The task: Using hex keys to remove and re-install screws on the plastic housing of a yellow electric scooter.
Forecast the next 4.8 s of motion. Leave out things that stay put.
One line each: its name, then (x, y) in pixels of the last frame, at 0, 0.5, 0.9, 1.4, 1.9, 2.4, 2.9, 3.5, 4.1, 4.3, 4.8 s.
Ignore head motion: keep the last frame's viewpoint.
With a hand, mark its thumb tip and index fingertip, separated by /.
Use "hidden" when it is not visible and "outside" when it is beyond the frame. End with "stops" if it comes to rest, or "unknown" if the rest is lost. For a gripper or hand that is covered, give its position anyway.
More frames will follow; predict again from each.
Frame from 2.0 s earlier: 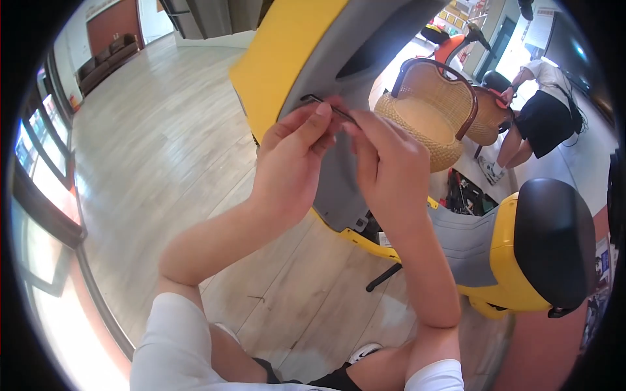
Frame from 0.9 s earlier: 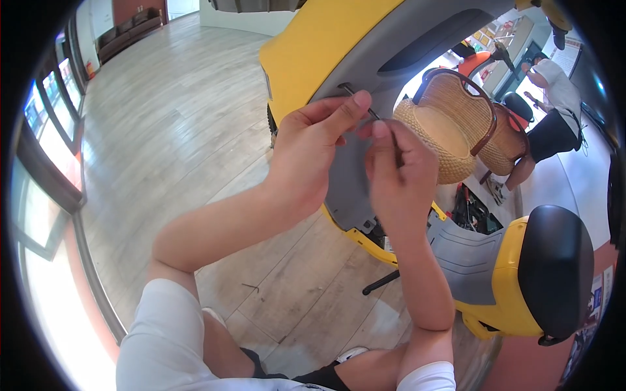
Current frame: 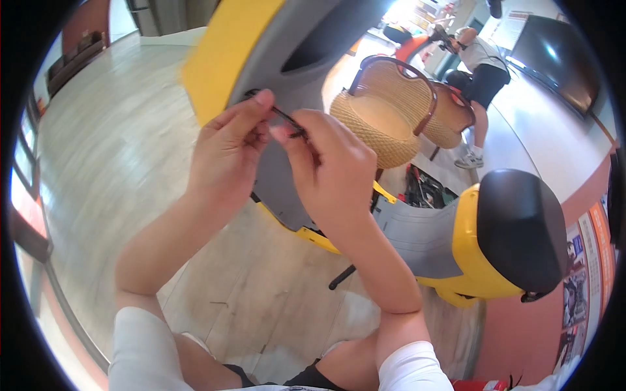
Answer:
long black hex key: (281, 114) (283, 114) (285, 117) (291, 109) (290, 115) (290, 106) (291, 113) (292, 109) stops
left hand: (259, 99)/(271, 99) (265, 96)/(279, 98) (266, 93)/(280, 96) (274, 93)/(290, 100) (274, 92)/(290, 101) (272, 92)/(293, 96) (269, 94)/(295, 91) (275, 92)/(292, 103) (269, 154)/(255, 102) (278, 167)/(252, 97) (295, 181)/(245, 94)
right hand: (288, 131)/(297, 124) (301, 131)/(294, 114) (297, 125)/(302, 141) (301, 121)/(294, 142) (294, 130)/(295, 120) (296, 134)/(296, 115) (304, 128)/(306, 134) (303, 127)/(307, 114) (313, 126)/(311, 110) (316, 122)/(311, 105) (317, 121)/(309, 105)

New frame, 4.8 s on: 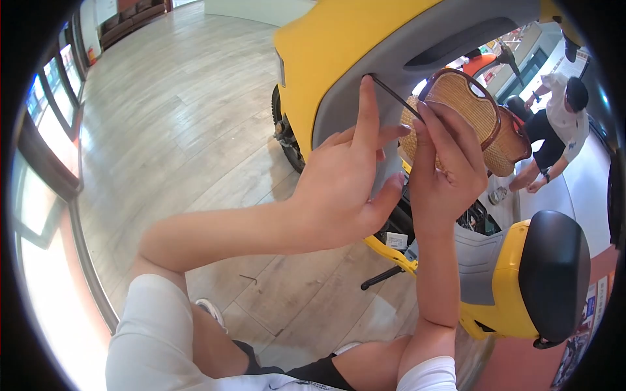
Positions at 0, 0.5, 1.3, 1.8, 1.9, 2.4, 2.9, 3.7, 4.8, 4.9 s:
left hand: (389, 178)/(366, 76) (350, 120)/(327, 36) (371, 97)/outside (366, 93)/outside (367, 95)/outside (366, 99)/outside (376, 106)/outside (374, 131)/(352, 83) (405, 203)/(392, 214) (407, 202)/(395, 211)
right hand: (423, 124)/(423, 106) (424, 121)/(425, 107) (420, 119)/(428, 107) (423, 123)/(422, 110) (422, 121)/(423, 100) (433, 109)/(397, 104) (419, 118)/(413, 99) (424, 109)/(415, 97) (428, 105)/(421, 94) (428, 106)/(422, 95)

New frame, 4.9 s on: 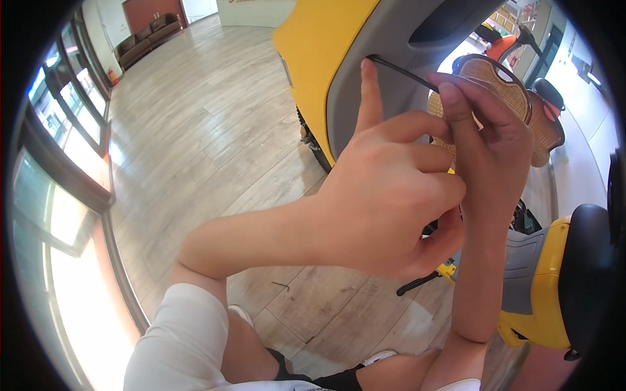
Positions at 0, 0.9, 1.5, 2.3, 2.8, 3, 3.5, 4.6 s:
long black hex key: (411, 74) (412, 80) (409, 78) (410, 82) (405, 86) (413, 84) (429, 119) (365, 319)
left hand: (432, 207)/(416, 219) (407, 200)/(393, 207) (397, 200)/(391, 207) (392, 201)/(384, 202) (393, 128)/(399, 135) (382, 112)/(392, 97) (379, 84)/(394, 96) (447, 226)/(442, 230)
right hand: (446, 87)/(438, 76) (440, 103)/(450, 81) (445, 109)/(439, 88) (425, 105)/(420, 98) (427, 135)/(423, 87) (432, 129)/(430, 88) (449, 135)/(452, 119) (368, 323)/(371, 321)

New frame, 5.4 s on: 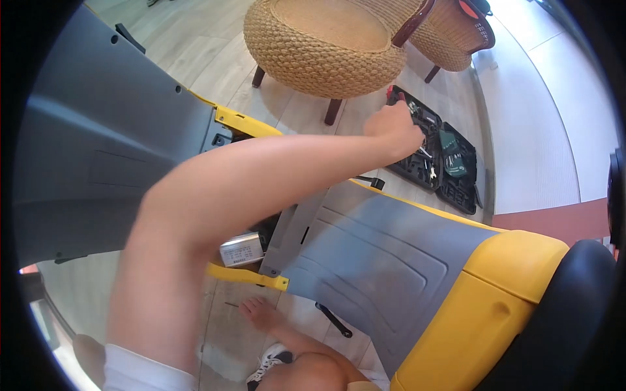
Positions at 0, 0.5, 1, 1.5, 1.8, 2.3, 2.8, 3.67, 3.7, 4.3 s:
long black hex key: (237, 306) (241, 301) (246, 295) (247, 296) (250, 299) (151, 325) (82, 254) (74, 254) stops
left hand: (414, 122)/(398, 121) (209, 296)/(208, 292) (50, 248)/(30, 239) (52, 242)/(51, 217) (65, 240)/(52, 216) (75, 240)/(47, 201) (71, 243)/(51, 197) (68, 244)/(54, 215) stops
right hand: (247, 314)/(243, 306) (250, 305)/(251, 299) (252, 302)/(257, 302) (252, 301)/(255, 299) (255, 303)/(257, 301) (161, 329)/(167, 327) (89, 257)/(96, 261) (77, 254)/(87, 265) (77, 254)/(87, 265) (79, 263)/(88, 272)

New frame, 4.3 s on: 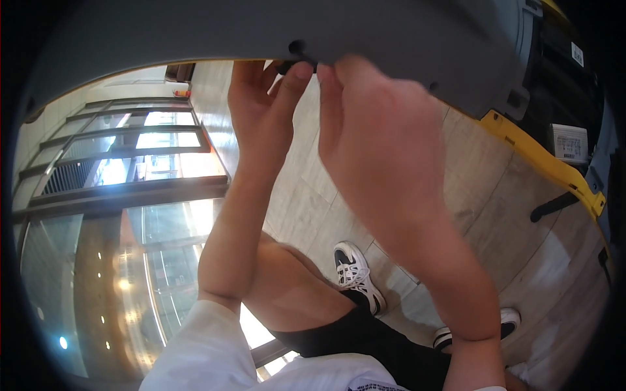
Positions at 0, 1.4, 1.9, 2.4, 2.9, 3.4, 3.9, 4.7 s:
long black hex key: (316, 62) (344, 84) (312, 57) (314, 54) (325, 58) (334, 62) (331, 58) (328, 59)
left hand: (311, 67)/(277, 37) (254, 95)/(257, 82) (277, 100)/(278, 88) (285, 107)/(290, 94) (296, 113)/(302, 101) (280, 61)/(312, 65) (293, 49)/(294, 61) (300, 42)/(308, 54)
right hand: (329, 84)/(344, 103) (352, 107)/(357, 101) (331, 57)/(332, 60) (338, 60)/(326, 63) (319, 56)/(313, 49) (314, 59)/(336, 50) (339, 59)/(353, 50) (341, 60)/(367, 77)

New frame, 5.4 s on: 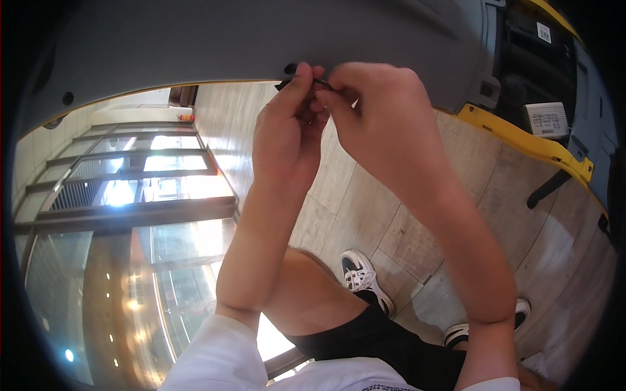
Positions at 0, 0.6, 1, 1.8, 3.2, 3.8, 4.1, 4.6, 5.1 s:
long black hex key: (322, 82) (310, 82) hidden hidden (319, 96) (319, 91) (315, 88) (315, 85) (398, 70)
left hand: (298, 70)/(312, 73) (291, 73)/(309, 76) (273, 76)/(300, 73) (265, 79)/(289, 82) (293, 77)/(315, 79) (298, 79)/(316, 83) (295, 80)/(313, 83) (299, 83)/(318, 89) (259, 89)/(243, 87)
right hand: (324, 97)/(337, 98) (319, 77)/(321, 105) (306, 96)/(320, 108) (314, 108)/(324, 122) (324, 95)/(328, 98) (323, 109)/(325, 86) (333, 91)/(332, 94) (333, 99)/(330, 93) (412, 86)/(409, 81)

